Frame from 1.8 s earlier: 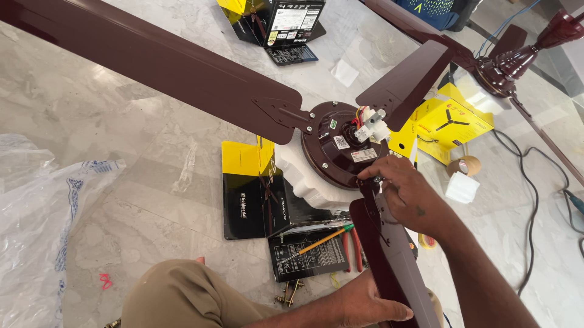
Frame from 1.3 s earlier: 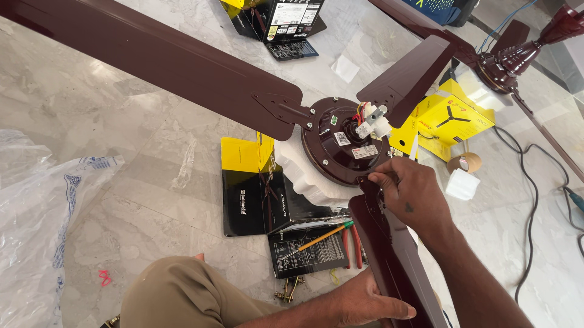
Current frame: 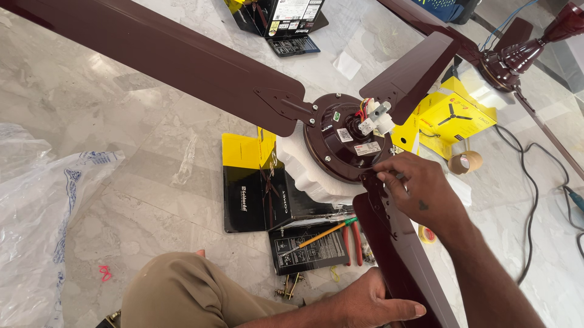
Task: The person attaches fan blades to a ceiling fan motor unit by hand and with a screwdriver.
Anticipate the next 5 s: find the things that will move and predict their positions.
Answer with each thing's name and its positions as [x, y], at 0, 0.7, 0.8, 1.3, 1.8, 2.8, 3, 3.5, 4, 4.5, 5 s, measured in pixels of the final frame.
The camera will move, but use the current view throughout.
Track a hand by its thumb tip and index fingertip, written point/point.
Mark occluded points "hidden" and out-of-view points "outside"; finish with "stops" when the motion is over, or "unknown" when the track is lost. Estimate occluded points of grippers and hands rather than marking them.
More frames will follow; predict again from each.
maroon fan blade: [400, 255] [399, 261] [397, 262] [388, 255] [388, 249] [386, 248] [385, 248] [384, 254] [388, 253] [389, 253] [400, 255]
small silver screw: hidden hidden hidden hidden hidden hidden hidden [378, 176] [370, 174] [366, 173] [365, 177]
left hand: [417, 311]/[390, 320] [413, 312]/[411, 317] [412, 309]/[413, 309] [398, 292]/[403, 284] [396, 301]/[400, 299] [401, 300]/[402, 285] [401, 299]/[406, 278] [400, 300]/[407, 278] [402, 303]/[403, 289] [402, 299]/[400, 296] [420, 313]/[420, 300]
right hand: [379, 178]/[376, 170] [375, 171]/[386, 170] [387, 172]/[395, 176] [319, 254]/[314, 243] [298, 246]/[291, 227] [301, 230]/[305, 232] [330, 240]/[329, 235] [388, 184]/[384, 173] [375, 179]/[374, 168] [370, 177]/[369, 168] [372, 182]/[368, 171]

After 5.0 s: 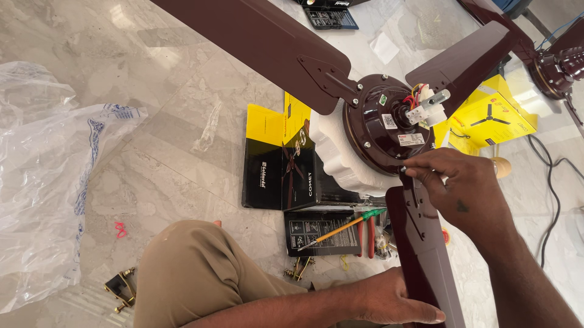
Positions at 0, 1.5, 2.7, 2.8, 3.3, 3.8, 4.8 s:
maroon fan blade: [422, 255] [425, 258] [417, 269] [416, 270] [420, 253] [408, 249] [419, 251]
green-handled screwdriver with yellow shaft: [345, 227] [345, 227] [345, 227] [345, 227] [345, 227] [372, 225] outside
left hand: [438, 317]/[436, 303] [439, 315]/[443, 305] [429, 311]/[434, 304] [429, 311]/[433, 303] [427, 313]/[426, 300] [409, 307]/[418, 266] [430, 313]/[435, 281]
right hand: [412, 174]/[408, 162] [398, 169]/[404, 162] [396, 163]/[408, 163] [390, 160]/[407, 163] [378, 212]/[375, 227] [381, 226]/[372, 221] [538, 135]/[525, 134]

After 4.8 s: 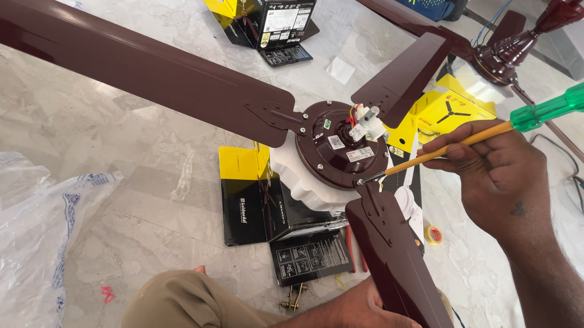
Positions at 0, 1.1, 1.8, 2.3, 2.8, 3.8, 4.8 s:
green-handled screwdriver with yellow shaft: [474, 139] [478, 125] [473, 133] [470, 126] [476, 137] [473, 147] [466, 131]
right hand: [451, 140]/[444, 140] [493, 105]/[520, 62] [525, 130]/[496, 100] [507, 128]/[511, 100] [526, 143]/[518, 112] [522, 158]/[536, 121] [522, 140]/[532, 106]

